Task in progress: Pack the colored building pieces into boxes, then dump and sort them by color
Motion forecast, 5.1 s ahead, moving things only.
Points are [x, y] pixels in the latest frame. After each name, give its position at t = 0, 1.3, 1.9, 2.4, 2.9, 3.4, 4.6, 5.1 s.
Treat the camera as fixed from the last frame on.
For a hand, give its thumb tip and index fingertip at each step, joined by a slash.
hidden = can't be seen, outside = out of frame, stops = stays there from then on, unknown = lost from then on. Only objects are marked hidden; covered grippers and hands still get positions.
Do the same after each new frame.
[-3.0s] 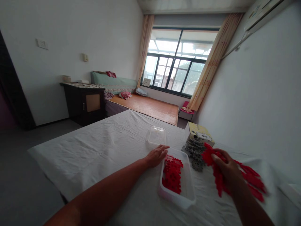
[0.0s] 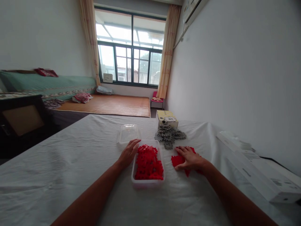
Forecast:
bunch of red building pieces: [182, 160] [182, 157] [180, 157] [139, 164] stops
right hand: [178, 169]/[175, 149] [180, 163]/[179, 150] [181, 164]/[176, 155] [149, 157]/[148, 142] [162, 155]/[160, 153] [193, 169]/[190, 161] [139, 157]/[137, 152] [192, 165]/[193, 157]

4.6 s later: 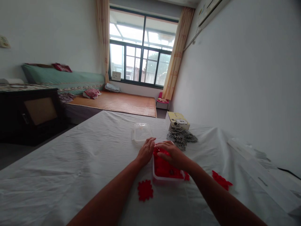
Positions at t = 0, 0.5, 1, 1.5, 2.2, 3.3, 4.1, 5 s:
clear plastic lid: [141, 132] [141, 132] [141, 132] [141, 132] [141, 132] [141, 132] [142, 132] [167, 145]
left hand: [153, 143]/[156, 139] [154, 144]/[156, 140] [154, 144]/[156, 139] [154, 144]/[156, 140] [155, 144]/[156, 139] [154, 144]/[156, 140] [139, 145]/[143, 135] [162, 152]/[166, 148]
right hand: [159, 154]/[156, 150] [208, 167]/[207, 160] [199, 174]/[200, 169] [191, 166]/[192, 161] [187, 185]/[178, 165] [148, 196]/[143, 190] [165, 159]/[161, 151] [195, 163]/[189, 160]

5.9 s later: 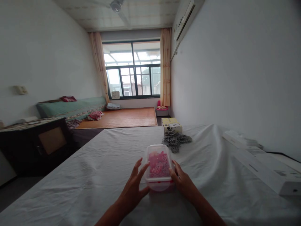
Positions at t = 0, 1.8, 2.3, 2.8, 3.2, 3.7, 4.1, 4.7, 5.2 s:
clear plastic container: [159, 171] [214, 138] stops
clear plastic lid: [159, 163] [214, 133] [212, 134] stops
yellow cartoon box lid: [172, 124] [172, 124] [160, 127] [147, 131] [147, 143] [147, 145] [150, 146] [150, 144] [157, 141]
white cardboard box: [171, 129] [171, 129] [159, 134] [146, 138] [146, 152] [148, 154] [149, 157] [149, 155] [151, 153]
left hand: [148, 185]/[150, 167] [161, 164]/[168, 160] [161, 166]/[167, 164] [158, 162]/[165, 159] [132, 145]/[134, 138] [134, 146]/[134, 142] [134, 146]/[136, 143] [133, 145]/[137, 143] [137, 145]/[136, 139]
right hand: [171, 169]/[171, 161] [203, 128]/[205, 123] unknown

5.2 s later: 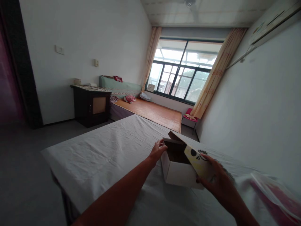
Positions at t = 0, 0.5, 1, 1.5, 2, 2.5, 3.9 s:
yellow cartoon box lid: [193, 157] [165, 142] [149, 134] stops
white cardboard box: [179, 165] [169, 152] [165, 141] [181, 175] stops
bunch of gray building pieces: [211, 166] [211, 166] [211, 166] [211, 166] [210, 163] [205, 163] [204, 168]
left hand: [167, 146]/[166, 140] [154, 144]/[156, 133] [148, 135]/[150, 123] [169, 151]/[170, 143] [166, 149]/[165, 147] [168, 149]/[168, 148] [168, 150]/[169, 149]

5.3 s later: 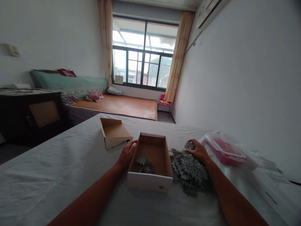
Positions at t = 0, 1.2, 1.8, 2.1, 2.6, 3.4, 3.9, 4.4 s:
bunch of gray building pieces: [190, 148] [181, 161] [181, 156] [175, 153] [150, 165] stops
right hand: [188, 149]/[189, 143] [183, 175]/[173, 160] [186, 157]/[183, 150] [170, 154]/[172, 144] [179, 167]/[175, 150] [179, 176]/[173, 158] [186, 164]/[177, 152] [187, 149]/[187, 139]

